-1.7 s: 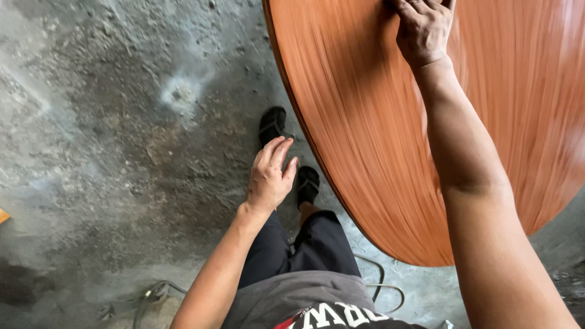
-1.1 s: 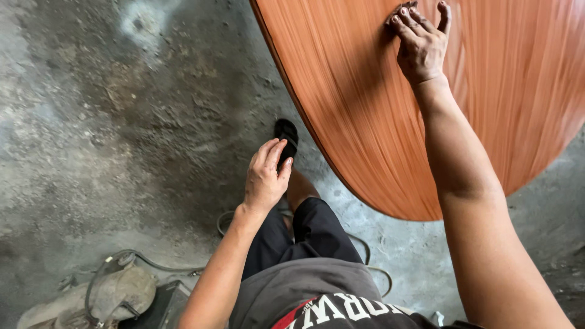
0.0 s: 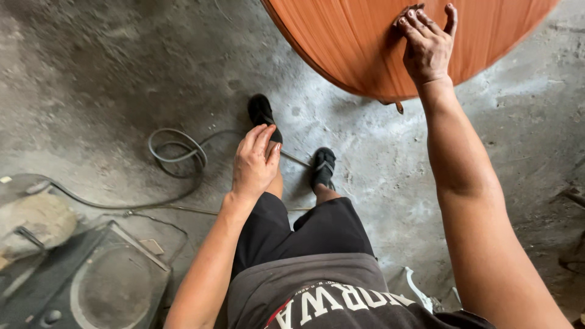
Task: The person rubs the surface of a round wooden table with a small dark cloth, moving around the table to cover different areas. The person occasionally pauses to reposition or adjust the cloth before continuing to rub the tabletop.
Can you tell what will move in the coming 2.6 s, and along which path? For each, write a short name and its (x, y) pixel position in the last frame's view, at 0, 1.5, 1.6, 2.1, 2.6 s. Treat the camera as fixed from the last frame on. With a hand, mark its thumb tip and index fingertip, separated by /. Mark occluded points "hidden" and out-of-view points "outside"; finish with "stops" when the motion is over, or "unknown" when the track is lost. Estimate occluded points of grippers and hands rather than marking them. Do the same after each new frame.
small dark brown cloth: (408, 16) (504, 247) (523, 262) (477, 240) (421, 109)
left hand: (279, 146)/(273, 127) outside (362, 322)/(349, 325) (149, 272)/(113, 252) outside
right hand: (419, 34)/(405, 29) (523, 255)/(526, 238) (535, 272)/(536, 254) (492, 254)/(498, 230) (443, 111)/(447, 87)

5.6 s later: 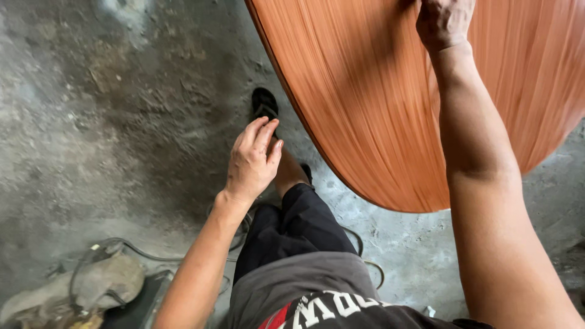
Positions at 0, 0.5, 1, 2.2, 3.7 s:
small dark brown cloth: hidden hidden hidden (502, 279) (426, 219)
left hand: (280, 144)/(274, 122) (333, 223)/(330, 207) (374, 254)/(371, 241) (392, 322)/(389, 313) (175, 326)/(150, 311)

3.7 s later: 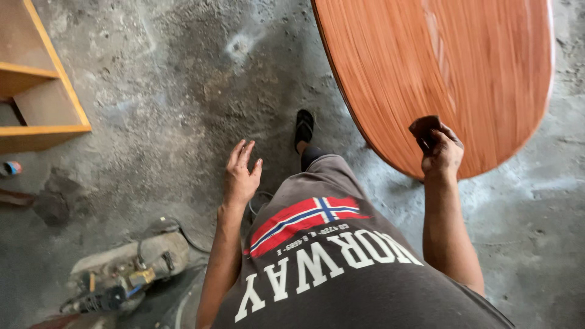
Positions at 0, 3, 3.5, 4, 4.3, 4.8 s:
small dark brown cloth: (424, 130) hidden hidden hidden (457, 143) (473, 181)
left hand: (260, 160)/(252, 141) (333, 84)/(331, 70) (355, 163)/(352, 150) (391, 206)/(388, 194) (409, 231)/(406, 219) (408, 252)/(404, 239)

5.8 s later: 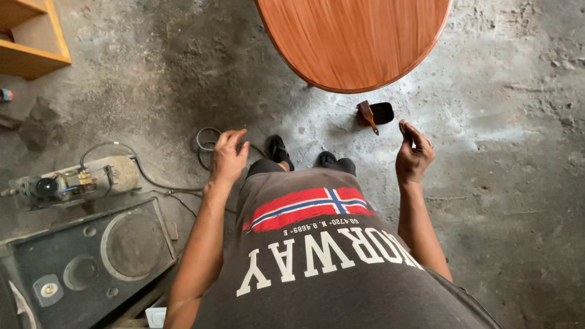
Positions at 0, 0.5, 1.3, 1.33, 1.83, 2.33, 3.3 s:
small dark brown cloth: (406, 133) (412, 121) (431, 223) (430, 222) (428, 211) (426, 149) hidden
left hand: (246, 143)/(243, 131) (234, 142)/(231, 138) (226, 191)/(221, 187) (226, 189)/(221, 184) (230, 227)/(228, 227) (255, 193)/(249, 189) (310, 167)/(305, 159)
right hand: (407, 130)/(406, 123) (417, 127)/(415, 116) (440, 219)/(444, 214) (440, 219)/(444, 214) (437, 215)/(442, 206) (435, 148)/(437, 143) unknown

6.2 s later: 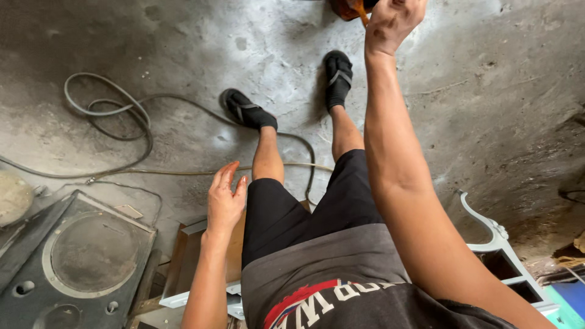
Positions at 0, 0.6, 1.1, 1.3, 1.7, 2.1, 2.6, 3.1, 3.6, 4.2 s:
left hand: (244, 178)/(237, 162) (152, 192)/(141, 176) outside outside outside outside outside unknown

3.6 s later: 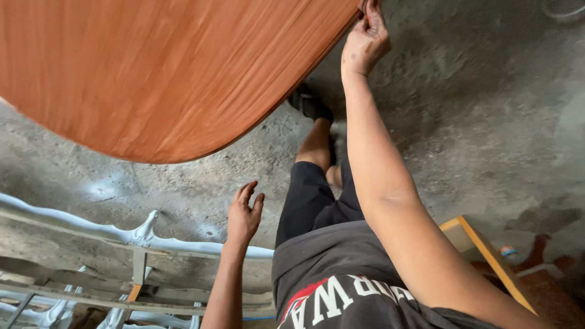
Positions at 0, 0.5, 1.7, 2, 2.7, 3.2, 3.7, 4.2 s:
small dark brown cloth: (361, 12) (289, 95) (117, 183) (35, 127) (13, 83) outside (77, 116) (132, 151)
left hand: (261, 195)/(255, 182) (207, 233)/(201, 220) (115, 265)/(110, 254) (94, 249)/(89, 237) (31, 200)/(28, 189) (46, 212)/(46, 202) (75, 241)/(73, 231) (116, 262)/(113, 252)
right hand: (366, 16)/(369, 4) (292, 96)/(293, 89) (124, 186)/(118, 178) (31, 121)/(26, 123) unknown

